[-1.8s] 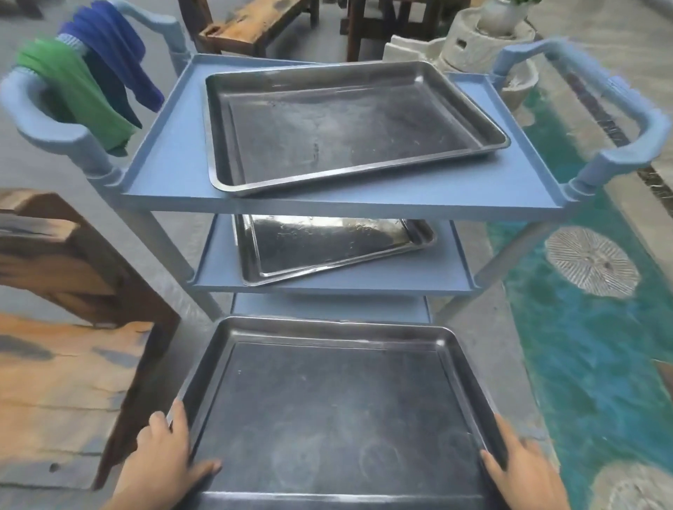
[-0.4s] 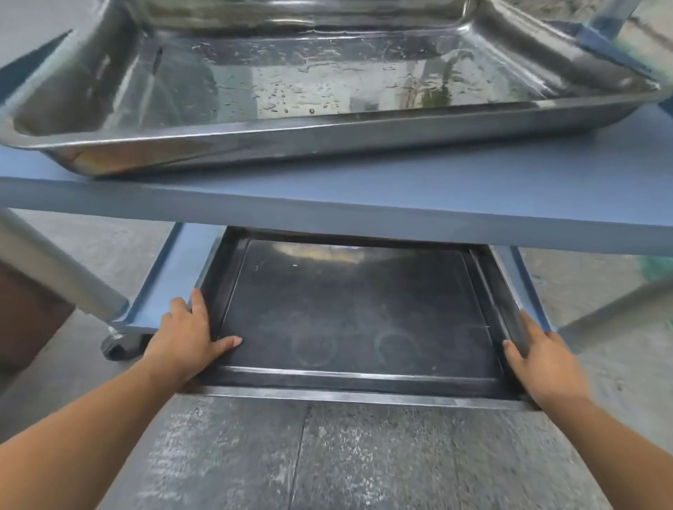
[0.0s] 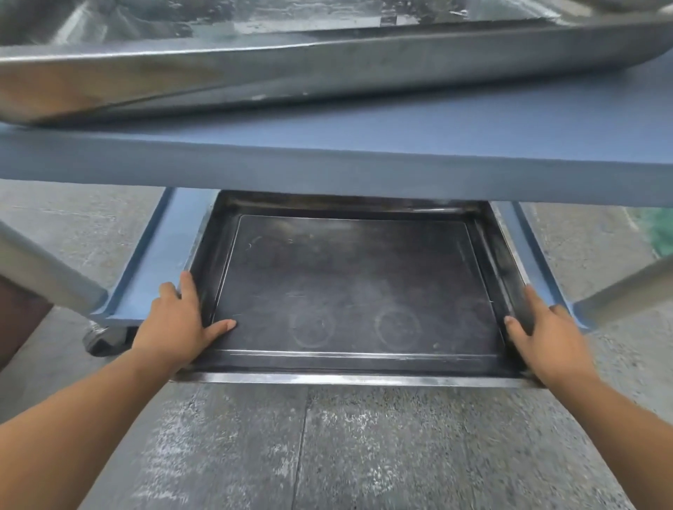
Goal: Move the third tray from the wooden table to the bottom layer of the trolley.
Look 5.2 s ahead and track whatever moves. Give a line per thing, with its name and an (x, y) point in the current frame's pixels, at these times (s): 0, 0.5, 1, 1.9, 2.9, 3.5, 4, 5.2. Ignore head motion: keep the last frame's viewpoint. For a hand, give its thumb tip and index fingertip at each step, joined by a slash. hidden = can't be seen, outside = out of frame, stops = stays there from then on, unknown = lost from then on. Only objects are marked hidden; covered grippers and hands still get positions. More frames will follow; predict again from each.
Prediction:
dark steel tray: (355, 286) (348, 299) (342, 279) (350, 244) (341, 229) (345, 229) (275, 228) (275, 228)
left hand: (236, 322)/(183, 276) (255, 360)/(207, 304) (261, 344)/(219, 292) (277, 307)/(231, 271) (288, 300)/(237, 273) (291, 299)/(234, 266) (297, 316)/(274, 283) unknown
right hand: (507, 318)/(528, 283) (476, 365)/(538, 331) (461, 346)/(514, 303) (453, 290)/(491, 274) (449, 263)/(496, 240) (447, 268)/(490, 241) (445, 296)/(456, 292) unknown

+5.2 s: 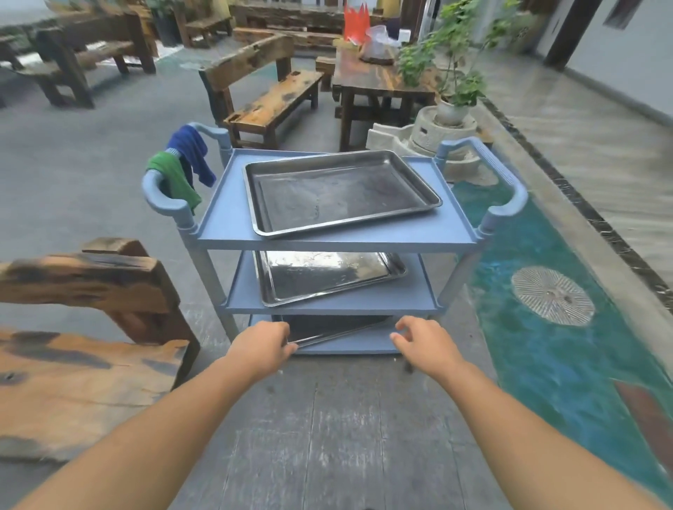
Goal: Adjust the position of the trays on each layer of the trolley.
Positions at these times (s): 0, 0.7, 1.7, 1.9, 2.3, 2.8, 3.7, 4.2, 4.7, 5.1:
left hand: (294, 340)/(284, 335) (312, 323)/(301, 320) (291, 285)/(277, 285) (307, 269)/(294, 272) (308, 219)/(291, 215) (294, 205)/(273, 193) (300, 210)/(275, 202) (298, 203)/(280, 192) (299, 199)/(282, 192) (299, 206)/(281, 196)
right hand: (394, 333)/(397, 326) (411, 318)/(412, 316) (389, 286)/(392, 283) (405, 270)/(407, 266) (398, 217)/(404, 214) (384, 199)/(397, 188) (393, 201)/(405, 190) (394, 203)/(413, 197) (392, 204)/(407, 199) (391, 210)/(407, 204)

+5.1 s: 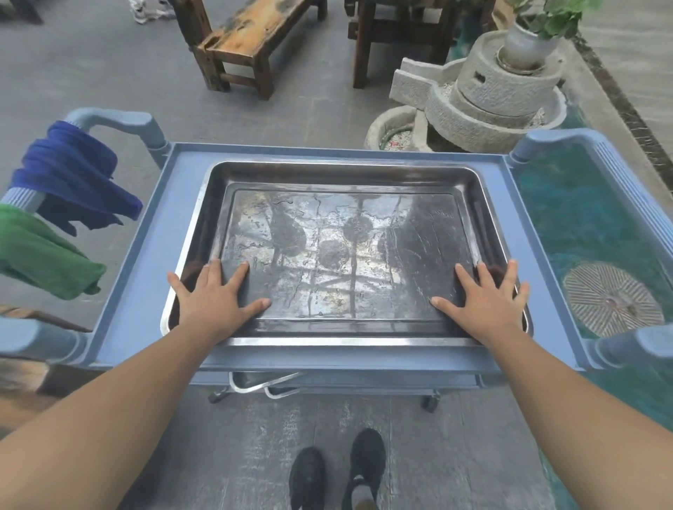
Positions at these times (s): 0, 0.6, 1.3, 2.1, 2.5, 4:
shiny wet steel tray: (261, 381) (261, 381) (261, 381) (261, 381) (261, 381) (325, 316)
scuffed grey steel tray: (345, 252) (342, 272) (340, 278) (329, 399) stops
left hand: (268, 292)/(242, 256) (261, 316)/(236, 276) (259, 325)/(235, 282) (247, 407)/(230, 364) (262, 459)/(253, 423) (287, 351)/(262, 321)
right hand: (433, 295)/(460, 265) (435, 321)/(464, 288) (434, 328)/(464, 294) (438, 407)/(439, 379) (424, 455)/(427, 422) (387, 333)/(402, 327)

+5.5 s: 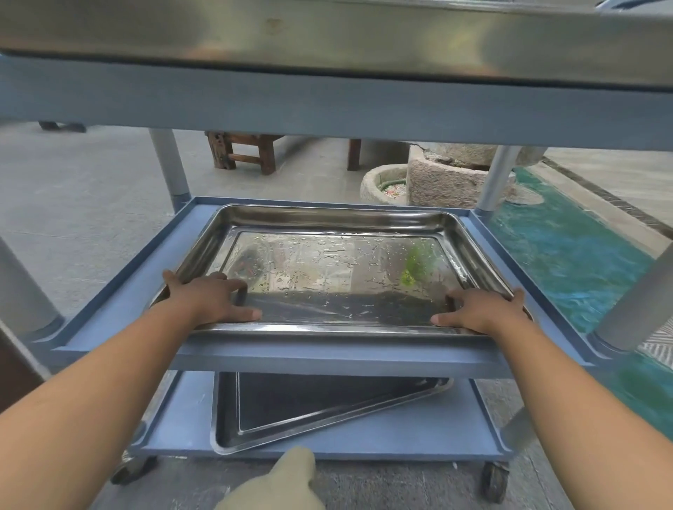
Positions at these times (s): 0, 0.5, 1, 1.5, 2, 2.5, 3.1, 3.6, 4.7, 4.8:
shiny wet steel tray: (339, 276) (336, 286) (339, 289) (317, 327) stops
left hand: (266, 311)/(247, 284) (259, 325)/(241, 295) (257, 328)/(240, 298) (249, 309)/(243, 311) (278, 414)/(273, 418) (268, 429)/(250, 403) (275, 425)/(247, 401) (267, 417)/(244, 390) (268, 382)/(243, 370) (268, 376)/(241, 369)
right hand: (429, 315)/(448, 305) (434, 330)/(453, 307) (436, 331)/(455, 313) (448, 324)/(448, 305) (389, 418)/(383, 396) (403, 416)/(413, 391) (402, 406)/(417, 397) (406, 413)/(424, 400) (396, 387)/(427, 370) (395, 391)/(425, 372)

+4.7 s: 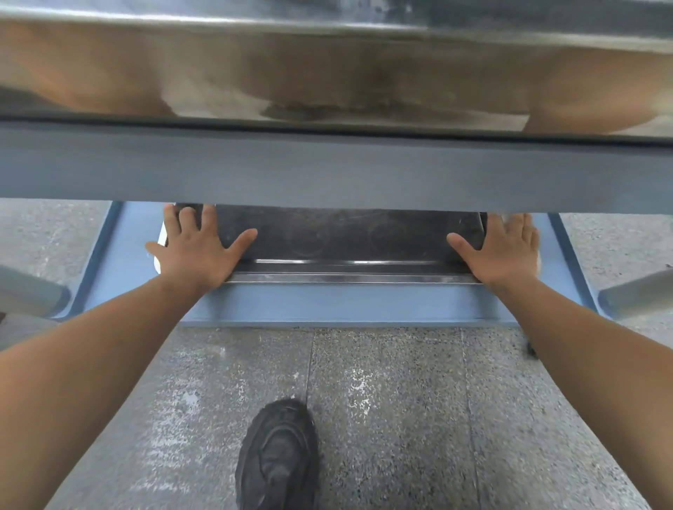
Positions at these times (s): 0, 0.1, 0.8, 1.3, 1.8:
dark steel tray: (347, 231) (349, 231) (349, 247) (351, 267) (343, 264)
left hand: (252, 227)/(210, 210) (250, 219)/(207, 210) (249, 252)/(212, 212) (245, 277)/(206, 234) (235, 271)/(205, 237)
right hand: (452, 233)/(498, 210) (449, 238)/(495, 212) (452, 260)/(498, 225) (454, 279)/(501, 243) (472, 273)/(505, 248)

